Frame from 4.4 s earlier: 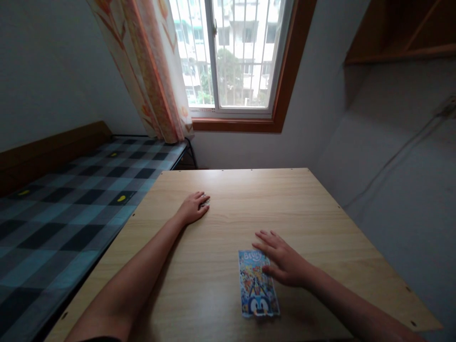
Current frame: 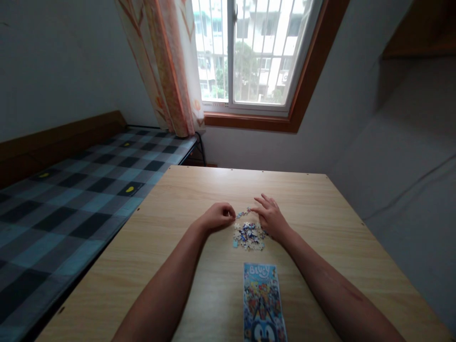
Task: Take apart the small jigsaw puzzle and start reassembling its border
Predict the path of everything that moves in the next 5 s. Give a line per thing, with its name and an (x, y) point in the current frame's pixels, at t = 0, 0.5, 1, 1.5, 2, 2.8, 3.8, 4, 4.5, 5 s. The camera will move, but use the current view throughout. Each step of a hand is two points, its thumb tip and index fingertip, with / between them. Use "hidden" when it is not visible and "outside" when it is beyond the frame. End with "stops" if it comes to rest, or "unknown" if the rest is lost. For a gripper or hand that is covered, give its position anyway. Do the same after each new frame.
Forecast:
left hand: (233, 220)/(235, 220) (236, 234)/(239, 230) (235, 231)/(234, 231) (217, 193)/(218, 194) (219, 192)/(219, 192) (217, 186)/(221, 185) (216, 186)/(220, 184) (217, 186)/(220, 184) (228, 197)/(229, 198) (234, 222)/(229, 218)
right hand: (261, 215)/(249, 211) (262, 215)/(251, 214) (261, 215)/(249, 211) (249, 201)/(243, 200) (228, 187)/(224, 189) (227, 185)/(224, 186) (226, 185)/(224, 186) (226, 186)/(224, 186) (231, 182)/(227, 180) (257, 207)/(253, 199)

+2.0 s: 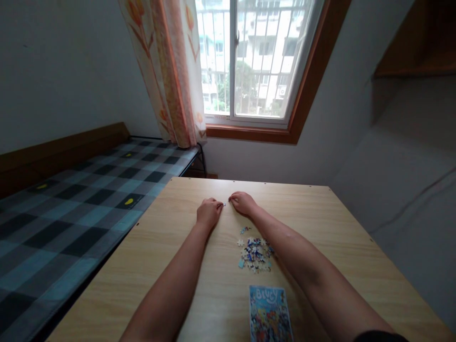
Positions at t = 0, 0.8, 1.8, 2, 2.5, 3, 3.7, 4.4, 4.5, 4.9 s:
pale patterned jigsaw piece: (224, 204) (223, 197) stops
left hand: (223, 205)/(223, 205) (221, 198)/(225, 197) (220, 199)/(224, 196) (220, 199)/(224, 196) (232, 210)/(233, 211) (240, 238)/(234, 233) (242, 242)/(234, 235) (242, 233)/(234, 231) (243, 232)/(235, 230) (248, 230)/(239, 229)
right hand: (232, 200)/(228, 202) (231, 197)/(228, 198) (229, 198)/(228, 198) (229, 198)/(227, 199) (235, 195)/(231, 192) (262, 221)/(258, 213) (258, 236)/(253, 236) (258, 231)/(256, 232) (259, 227)/(257, 228) (266, 219)/(262, 216)

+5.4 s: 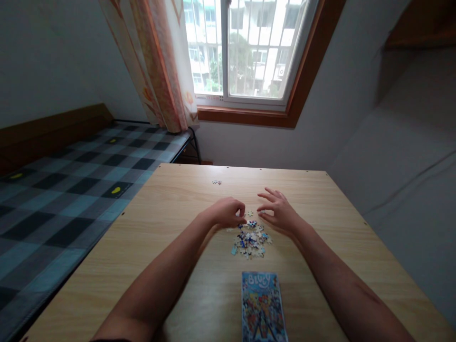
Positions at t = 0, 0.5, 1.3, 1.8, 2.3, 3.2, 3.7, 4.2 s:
light blue jigsaw piece: hidden hidden hidden hidden (252, 221) (244, 209) (226, 222) (227, 218)
left hand: (245, 222)/(241, 219) (245, 224)/(248, 222) (241, 216)/(242, 217) (242, 221)/(242, 221) (249, 223)/(250, 220) (242, 209)/(240, 211) (223, 219)/(223, 220) (225, 213)/(225, 213)
right hand: (260, 214)/(258, 214) (252, 225)/(252, 224) (260, 219)/(257, 217) (266, 218)/(263, 218) (257, 222)/(254, 222) (287, 213)/(288, 216) (254, 222)/(248, 219) (256, 221)/(256, 221)

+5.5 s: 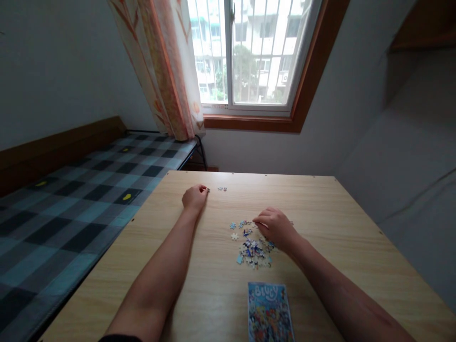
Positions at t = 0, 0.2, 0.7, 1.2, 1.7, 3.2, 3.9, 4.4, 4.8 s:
dark patterned jigsaw piece: (207, 190) (208, 190) (211, 187) (215, 188) (216, 187) hidden (215, 188) stops
left hand: (206, 190)/(205, 189) (204, 190)/(205, 189) (212, 189)/(213, 191) (213, 190)/(215, 191) (214, 189)/(216, 190) (234, 190)/(236, 188) (207, 187)/(207, 187) stops
right hand: (256, 223)/(253, 225) (257, 222)/(254, 225) (258, 222)/(255, 224) (260, 220)/(257, 222) (259, 221)/(256, 224) (274, 200)/(271, 198) (298, 195)/(295, 195) (297, 196)/(294, 195) (270, 223)/(265, 223)

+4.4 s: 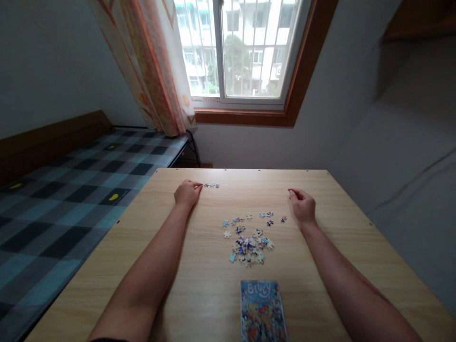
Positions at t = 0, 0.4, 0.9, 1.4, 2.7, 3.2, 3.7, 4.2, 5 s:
multicolored jigsaw piece: hidden hidden hidden (262, 217) (193, 187) stops
left hand: (201, 186)/(201, 185) (201, 186)/(200, 185) (196, 183)/(195, 180) (192, 182)/(190, 178) (190, 185)/(193, 184) (194, 185)/(195, 186) (193, 183)/(193, 182) (182, 184)/(184, 183) (188, 194)/(189, 191)
right hand: (291, 191)/(288, 190) (263, 220)/(258, 221) (265, 229)/(255, 229) (262, 220)/(262, 220) (307, 192)/(304, 191) (305, 193)/(302, 191) (303, 192)/(300, 190) (273, 248)/(269, 241) (277, 244)/(273, 240)

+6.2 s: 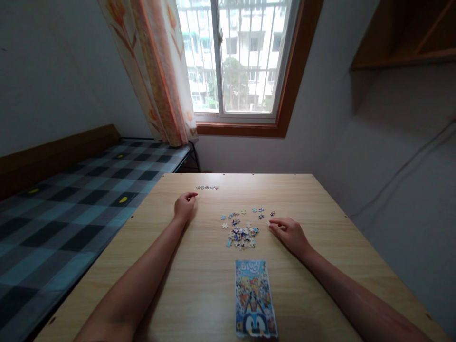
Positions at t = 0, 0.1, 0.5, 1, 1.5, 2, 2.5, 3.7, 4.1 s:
cream-backed jigsaw piece: (271, 226) (271, 225) (272, 223) (277, 215) (249, 219) (195, 191) (194, 194) (197, 192) (197, 191)
turquoise jigsaw piece: hidden hidden hidden hidden hidden (255, 231) (255, 231) (255, 231) (269, 224)
left hand: (194, 198)/(197, 195) (194, 198)/(197, 196) (194, 199)/(198, 196) (211, 203)/(213, 201) (251, 221)/(252, 224) (197, 193)/(198, 194) (193, 195)/(194, 195) (198, 196)/(200, 196) (200, 194)/(202, 192)
right hand: (272, 225)/(269, 223) (271, 226)/(269, 224) (275, 225)/(271, 222) (277, 217)/(276, 213) (250, 222)/(249, 218) (267, 223)/(264, 223) (276, 230)/(272, 229) (277, 229)/(276, 234) (270, 222)/(272, 231)

